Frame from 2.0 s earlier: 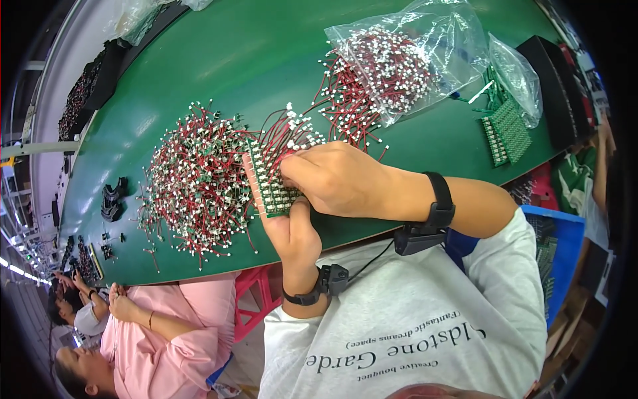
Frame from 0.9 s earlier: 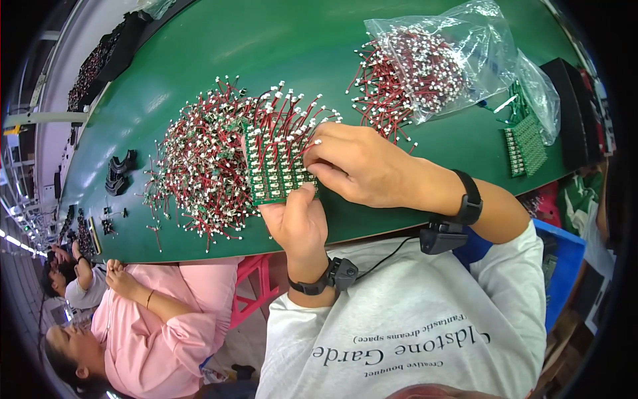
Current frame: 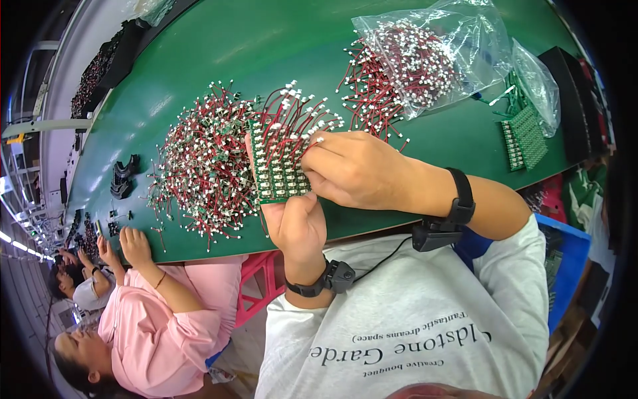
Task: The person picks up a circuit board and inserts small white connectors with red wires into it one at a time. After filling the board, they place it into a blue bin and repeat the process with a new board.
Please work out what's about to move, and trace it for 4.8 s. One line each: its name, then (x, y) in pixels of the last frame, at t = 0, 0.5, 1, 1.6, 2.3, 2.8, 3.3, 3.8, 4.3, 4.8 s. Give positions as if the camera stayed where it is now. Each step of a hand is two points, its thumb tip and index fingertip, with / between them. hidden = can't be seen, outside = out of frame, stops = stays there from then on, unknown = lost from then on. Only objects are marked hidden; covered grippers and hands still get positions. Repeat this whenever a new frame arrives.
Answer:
green circuit board: (278, 165) (278, 163) (294, 161) (246, 169) (278, 153) (295, 148) (300, 153) (304, 152) (313, 151) (311, 147)
red wire with white connectors: (310, 146) (310, 153) (321, 162) (298, 152) hidden hidden hidden hidden hidden hidden
red wire with white connectors: hidden hidden hidden hidden (347, 124) (338, 169) (346, 150) (346, 150) (342, 154) (349, 154)
left hand: (306, 194)/(272, 145) (305, 199)/(279, 145) (321, 196)/(268, 134) (261, 197)/(225, 155) (291, 182)/(257, 134) (309, 177)/(277, 130) (306, 177)/(284, 130) (312, 178)/(288, 132) (327, 178)/(301, 129) (335, 176)/(291, 132)
right hand: (315, 173)/(315, 166) (317, 174)/(319, 165) (325, 165)/(318, 157) (364, 135)/(355, 126) (356, 127)/(351, 119) (351, 163)/(351, 158) (344, 156)/(347, 149) (344, 157)/(346, 149) (352, 164)/(355, 159) (348, 152)/(349, 147)

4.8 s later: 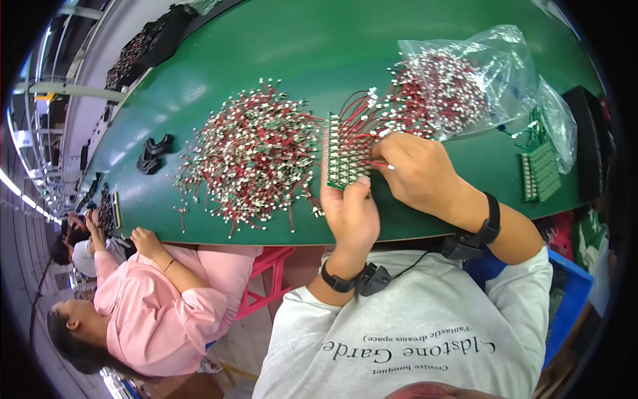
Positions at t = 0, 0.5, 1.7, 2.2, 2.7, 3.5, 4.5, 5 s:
green circuit board: (348, 154) (334, 153) (314, 161) (363, 123) (391, 143) (397, 152) (330, 163) (330, 164)
red wire with white connectors: hidden hidden hidden (432, 128) (423, 168) (412, 164) (387, 157) (381, 164)
left hand: (366, 182)/(331, 137) (338, 166)/(324, 151) (337, 188)/(331, 149) (346, 144)/(366, 88) (374, 164)/(396, 98) (384, 194)/(410, 127) (328, 188)/(322, 121) (314, 181)/(329, 129)
right hand: (380, 163)/(382, 158) (395, 156)/(385, 133) (400, 140)/(393, 127) (439, 136)/(441, 128) (430, 178)/(435, 169) (424, 183)/(431, 177) (429, 182)/(430, 170) (417, 177)/(417, 176)

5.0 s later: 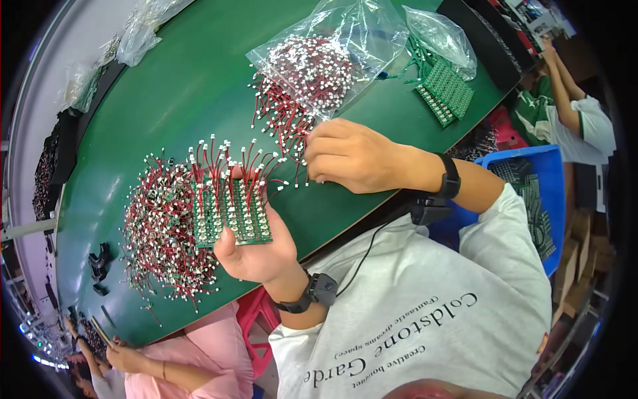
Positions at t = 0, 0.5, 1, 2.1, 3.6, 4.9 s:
green circuit board: (230, 207) (247, 200) (263, 200) (227, 250) (267, 205) (244, 215)
red wire with white connectors: (308, 176) (316, 201) (288, 199) (273, 236) hidden hidden
red wire with white connectors: hidden hidden hidden hidden (300, 205) (283, 215)
left hand: (223, 232)/(215, 177) (238, 220)/(236, 164) (263, 240)/(258, 166) (229, 271)/(212, 215) (273, 230)/(267, 166) (241, 245)/(230, 190)
right hand: (319, 172)/(317, 172) (322, 197)/(319, 193) (312, 212)/(312, 204) (323, 206)/(316, 201) (322, 224)/(320, 219) (306, 225)/(308, 215)

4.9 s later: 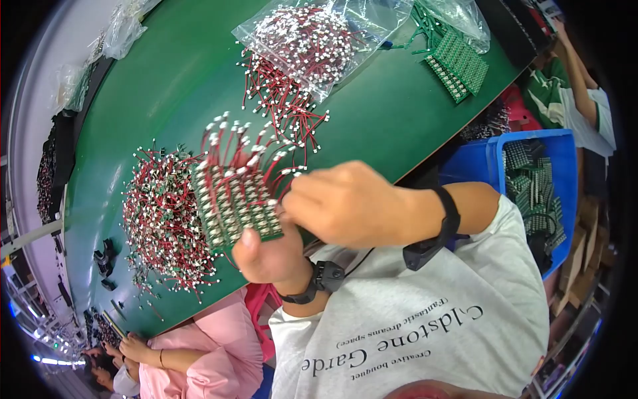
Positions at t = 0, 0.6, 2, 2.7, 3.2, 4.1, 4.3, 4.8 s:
green circuit board: (237, 205) (212, 224) (240, 213) (215, 235) (225, 220) (230, 210) (232, 217) (225, 230)
red wire with white connectors: (280, 202) (261, 216) hidden hidden hidden hidden hidden hidden
red wire with white connectors: hidden (301, 154) (280, 205) (263, 240) (279, 226) (284, 203) hidden hidden
red wire with white connectors: hidden hidden hidden (306, 152) (254, 128) (249, 177) hidden hidden
left hand: (235, 239)/(221, 178) (204, 245)/(192, 191) (253, 249)/(256, 190) (192, 264)/(167, 219) (185, 256)/(191, 190) (192, 256)/(188, 193) (200, 265)/(191, 192) (221, 285)/(193, 205)
right hand: (306, 213)/(308, 203) (308, 138)/(307, 132) (314, 233)/(301, 218) (316, 168)/(303, 168) (262, 131)/(258, 127) (266, 166)/(248, 175) (272, 285)/(248, 295) (252, 238)/(238, 231)

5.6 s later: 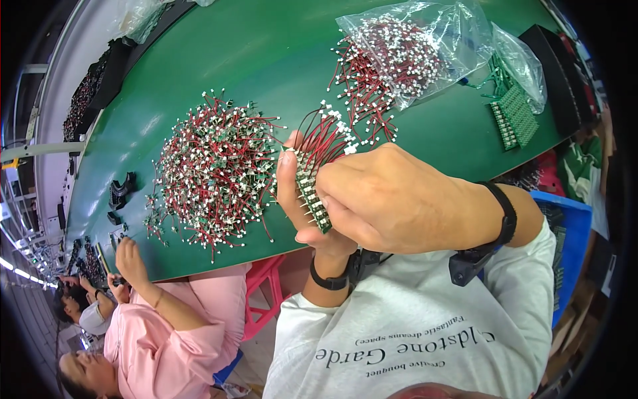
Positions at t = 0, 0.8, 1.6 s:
green circuit board: (311, 190) (311, 189) (280, 187)
left hand: (278, 237)/(274, 144) (285, 241)/(293, 143) (232, 221)/(241, 154)
right hand: (336, 202)/(351, 200) (339, 215)/(345, 203) (355, 139)/(340, 120)

